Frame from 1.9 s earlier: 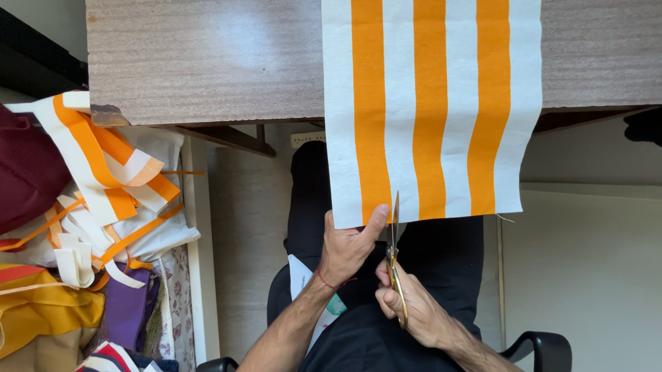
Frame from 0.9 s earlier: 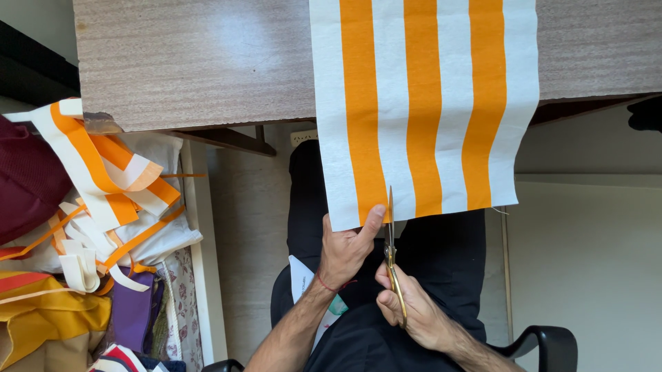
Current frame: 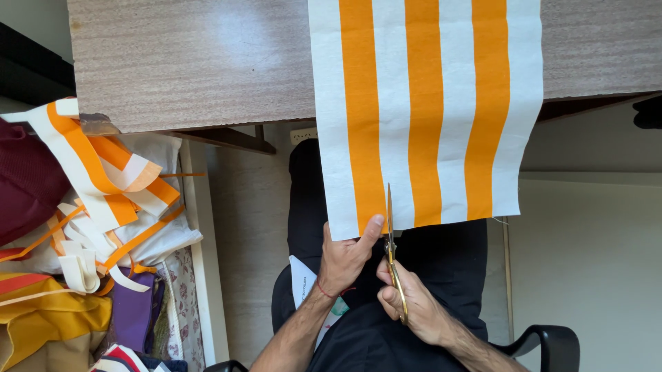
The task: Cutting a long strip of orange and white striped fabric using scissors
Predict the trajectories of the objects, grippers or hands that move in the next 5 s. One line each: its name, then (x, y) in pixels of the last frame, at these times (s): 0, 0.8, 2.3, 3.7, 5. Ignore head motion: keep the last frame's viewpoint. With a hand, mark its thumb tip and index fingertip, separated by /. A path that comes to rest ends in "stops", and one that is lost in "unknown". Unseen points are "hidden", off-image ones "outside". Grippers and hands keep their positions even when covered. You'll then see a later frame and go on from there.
gold-handled scissors: (391, 250) (386, 248) (390, 245) (396, 238) (401, 232)
orange and white striped fabric sheet: (425, 106) (422, 106) (426, 102) (433, 95) (440, 87)
left hand: (379, 217)/(382, 211) (375, 217)/(379, 212) (331, 227)/(315, 175) (383, 208)/(359, 144) (388, 218)/(367, 154)
right hand: (385, 291)/(387, 290) (374, 286)/(385, 290) (376, 276)/(388, 283) (385, 276)/(393, 279) (389, 264)/(373, 260)

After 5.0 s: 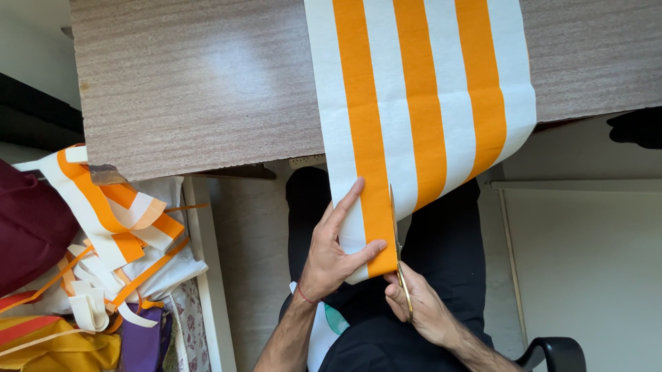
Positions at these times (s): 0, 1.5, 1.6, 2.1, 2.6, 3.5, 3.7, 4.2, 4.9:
gold-handled scissors: (398, 253) (399, 245) (402, 243) (400, 238) (400, 237) (399, 231) (398, 231) (402, 223) (398, 222)
left hand: (383, 242)/(359, 183) (385, 253)/(362, 193) (387, 259)/(367, 198) (387, 263)/(366, 202) (386, 264)/(365, 202) (385, 273)/(365, 213) (384, 272)/(364, 212) (386, 287)/(369, 224) (382, 286)/(365, 223)
right hand: (388, 287)/(374, 282) (387, 280)/(379, 279) (396, 279)/(375, 263) (394, 272)/(372, 255) (386, 269)/(374, 260) (390, 265)/(371, 250) (387, 264)/(375, 254) (398, 262)/(373, 239) (390, 258)/(370, 239)

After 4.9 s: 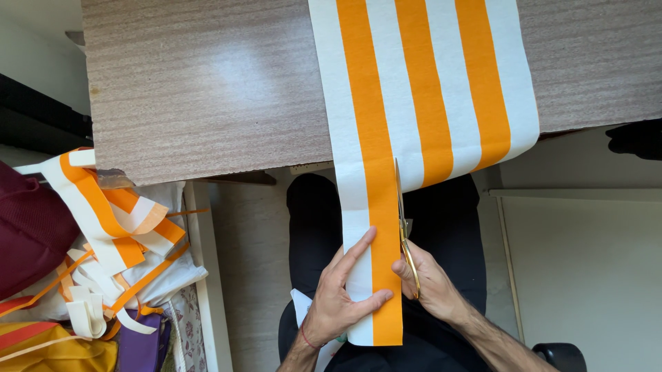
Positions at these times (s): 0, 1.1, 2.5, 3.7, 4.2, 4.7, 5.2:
gold-handled scissors: (403, 229) (408, 219) (412, 209) (410, 206) (402, 190) (389, 153) (393, 179)
orange and white striped fabric sheet: (432, 118) (445, 112) (449, 108) (448, 105) (429, 87) (404, 50) (422, 72)
left hand: (389, 292)/(371, 230) (395, 300)/(378, 238) (396, 309)/(381, 245) (394, 302)/(378, 242) (371, 150)/(350, 98) (358, 110)/(319, 59) (371, 150)/(339, 95)
right hand: (396, 265)/(374, 246) (402, 251)/(375, 231) (407, 244)/(378, 227) (396, 238)/(379, 228) (398, 226)/(407, 234) (401, 181)/(406, 204) (390, 205)/(388, 224)

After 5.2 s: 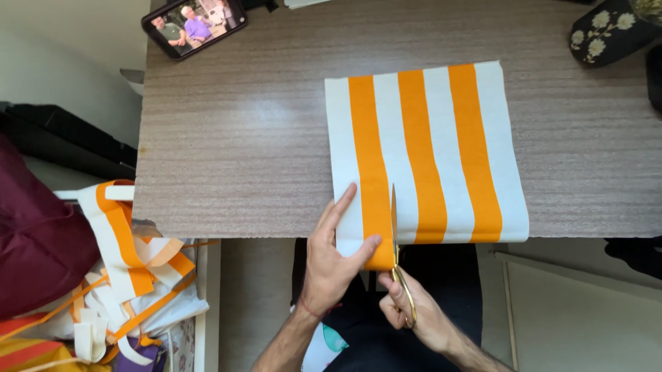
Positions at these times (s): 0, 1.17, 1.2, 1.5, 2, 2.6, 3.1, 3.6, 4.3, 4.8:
orange and white striped fabric sheet: (429, 176) (426, 178) (426, 178) (432, 182) (429, 183) (425, 185) (431, 189) (429, 189) (438, 197) (435, 195)
left hand: (377, 236)/(353, 184) (375, 252)/(348, 200) (375, 252)/(348, 201) (381, 266)/(355, 213) (378, 268)/(352, 214) (374, 269)/(346, 216) (379, 285)/(355, 230) (376, 284)/(351, 230) (380, 299)/(357, 244) (379, 297)/(354, 244)
right hand: (390, 285)/(387, 297) (380, 299)/(386, 309) (381, 299)/(385, 309) (392, 299)/(366, 284) (383, 298)/(367, 293) (379, 297)/(361, 287) (386, 288)/(365, 278) (380, 286)/(363, 277) (390, 282)/(363, 259) (386, 279)/(363, 257)

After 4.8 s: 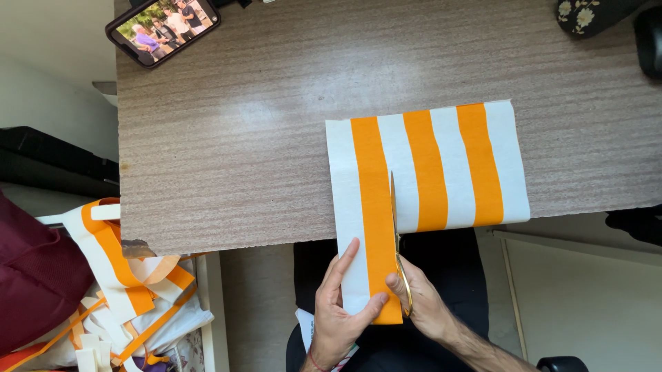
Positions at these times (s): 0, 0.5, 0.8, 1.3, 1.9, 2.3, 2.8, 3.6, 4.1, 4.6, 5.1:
gold-handled scissors: (397, 241) (395, 240) (395, 240) (399, 234) (398, 231) (397, 222) (403, 85) (373, 85) (378, 98) (378, 101) (389, 90)
orange and white striped fabric sheet: (433, 184) (431, 185) (431, 184) (437, 188) (436, 188) (433, 179) (429, 92) (424, 119) (425, 110) (425, 108) (431, 106)
left hand: (386, 293)/(355, 241) (384, 294)/(354, 241) (383, 293)/(352, 242) (384, 304)/(358, 251) (386, 303)/(358, 249) (388, 298)/(355, 243) (377, 141)/(364, 96) (354, 18)/outside (358, 23)/outside (362, 22)/outside (378, 36)/outside
right hand: (391, 275)/(365, 253) (386, 276)/(364, 256) (383, 276)/(364, 257) (395, 268)/(371, 254) (387, 265)/(366, 248) (382, 258)/(365, 240) (376, 63)/(371, 118) (373, 106)/(382, 139) (372, 124)/(352, 137) (363, 133)/(354, 141) (385, 118)/(353, 118)

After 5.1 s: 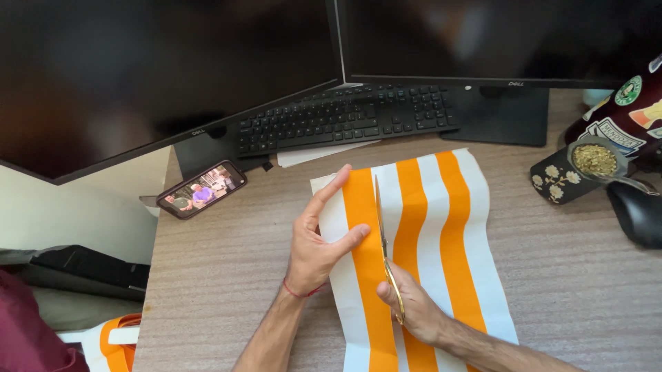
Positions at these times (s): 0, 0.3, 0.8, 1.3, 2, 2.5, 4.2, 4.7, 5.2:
gold-handled scissors: (385, 248) (384, 247) (387, 243) (388, 237) (387, 231) (392, 220) hidden hidden hidden
orange and white striped fabric sheet: (424, 265) (425, 265) (427, 265) (426, 270) (425, 270) (453, 363) stops
narrow orange and white fabric strip: hidden hidden hidden hidden hidden (345, 316) (110, 331) outside outside
left hand: (367, 226)/(347, 173) (366, 225)/(346, 173) (374, 231)/(353, 178) (376, 231)/(359, 181) (379, 237)/(361, 186) (341, 276)/(319, 223) (52, 293)/(27, 298) outside outside
right hand: (379, 284)/(354, 266) (375, 284)/(357, 271) (380, 279)/(359, 260) (379, 271)/(360, 255) (377, 264)/(366, 264) (386, 236)/(382, 250) unknown

